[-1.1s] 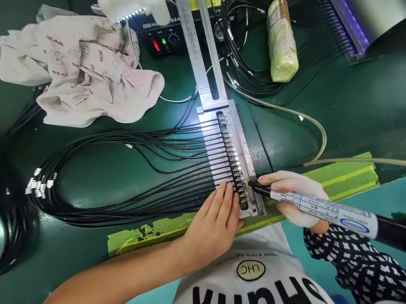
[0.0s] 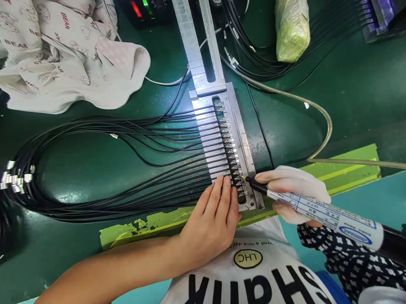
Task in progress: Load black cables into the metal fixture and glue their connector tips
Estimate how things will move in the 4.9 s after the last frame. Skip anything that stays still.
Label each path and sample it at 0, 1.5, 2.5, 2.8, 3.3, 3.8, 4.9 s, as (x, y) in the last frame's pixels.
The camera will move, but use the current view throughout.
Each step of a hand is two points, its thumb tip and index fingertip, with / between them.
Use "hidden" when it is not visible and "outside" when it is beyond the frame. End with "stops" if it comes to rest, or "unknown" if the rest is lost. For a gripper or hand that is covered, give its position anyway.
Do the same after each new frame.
pen-shaped glue dispenser: (324, 214) (322, 216) (323, 214) (327, 224) (327, 228) (329, 230) (327, 225)
left hand: (241, 214)/(237, 190) (239, 213)/(238, 191) (240, 213)/(238, 191) (239, 216)/(240, 196) (235, 216)/(242, 199) stops
right hand: (272, 201)/(266, 190) (269, 206)/(267, 194) (269, 205)/(267, 193) (280, 215)/(274, 202) (274, 215)/(270, 205) (278, 218)/(272, 208) (276, 215)/(271, 203)

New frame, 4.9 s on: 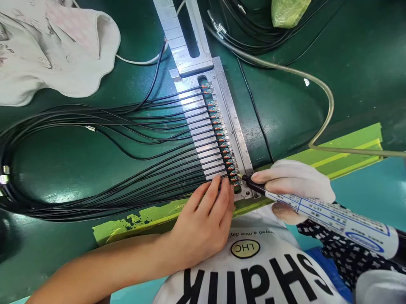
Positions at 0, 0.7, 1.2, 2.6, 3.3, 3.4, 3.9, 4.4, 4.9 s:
pen-shaped glue dispenser: (327, 215) (327, 211) (338, 228) (330, 232) (327, 229) (327, 228) (335, 243) (327, 240) (332, 244)
left hand: (230, 208)/(235, 191) (231, 207)/(236, 190) (232, 212)/(236, 195) (234, 213)/(236, 198) (235, 214)/(236, 199) (235, 213)/(237, 199) (238, 220)/(240, 204) (240, 220)/(239, 204) (242, 220)/(239, 204)
right hand: (270, 205)/(265, 193) (269, 204)/(266, 190) (278, 218)/(272, 198) (276, 219)/(270, 206) (274, 217)/(268, 203) (272, 216)/(266, 203) (280, 232)/(274, 215) (277, 228)/(270, 212) (277, 229)/(273, 215)

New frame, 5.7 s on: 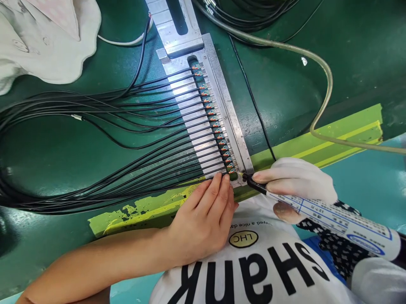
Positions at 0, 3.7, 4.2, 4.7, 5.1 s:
plastic-wrapped bottle: hidden (283, 94) outside stops
slotted metal fixture lid: (176, 24) (176, 24) (176, 24) outside (215, 134)
left hand: (237, 205)/(235, 189) (303, 291)/(243, 108) (155, 155)/(151, 128) (157, 150)/(152, 123) (151, 162)/(152, 136)

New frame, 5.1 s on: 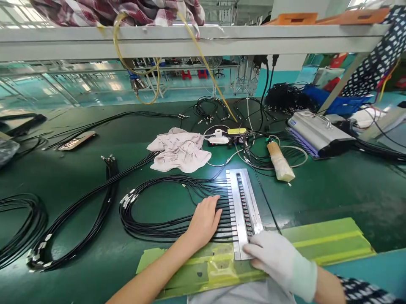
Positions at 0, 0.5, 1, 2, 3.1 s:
left hand: (220, 210)/(222, 199) (236, 287)/(241, 257) (235, 277)/(240, 276) (170, 157)/(179, 160) (178, 159)/(181, 162)
right hand: (257, 260)/(255, 258) (270, 256)/(266, 233) (255, 243)/(253, 234) (208, 158)/(206, 157) (178, 151)/(179, 154)

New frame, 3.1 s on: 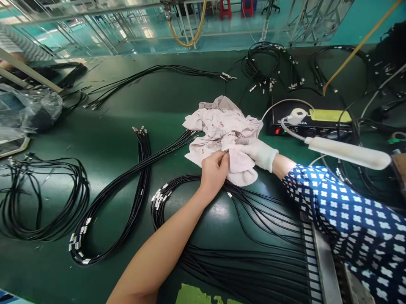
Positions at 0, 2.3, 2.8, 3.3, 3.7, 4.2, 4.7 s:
pale pink printed cloth: (223, 137) (221, 140) (223, 140) (222, 139) (225, 124) (249, 152) (249, 152)
left hand: (229, 155)/(232, 160) (226, 157)/(228, 159) (227, 156)/(226, 149) (227, 156)/(227, 145) (224, 153)/(216, 145) (240, 190)/(242, 191) outside
right hand: (231, 143)/(230, 146) (229, 141)/(231, 146) (230, 144)/(232, 147) (228, 136)/(230, 141) (244, 142)/(244, 122) outside outside

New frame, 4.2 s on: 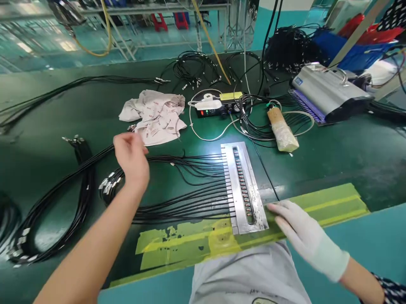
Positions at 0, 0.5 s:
left hand: (145, 139)/(155, 144) (240, 264)/(238, 231)
right hand: (279, 218)/(269, 204) (277, 226)/(266, 210)

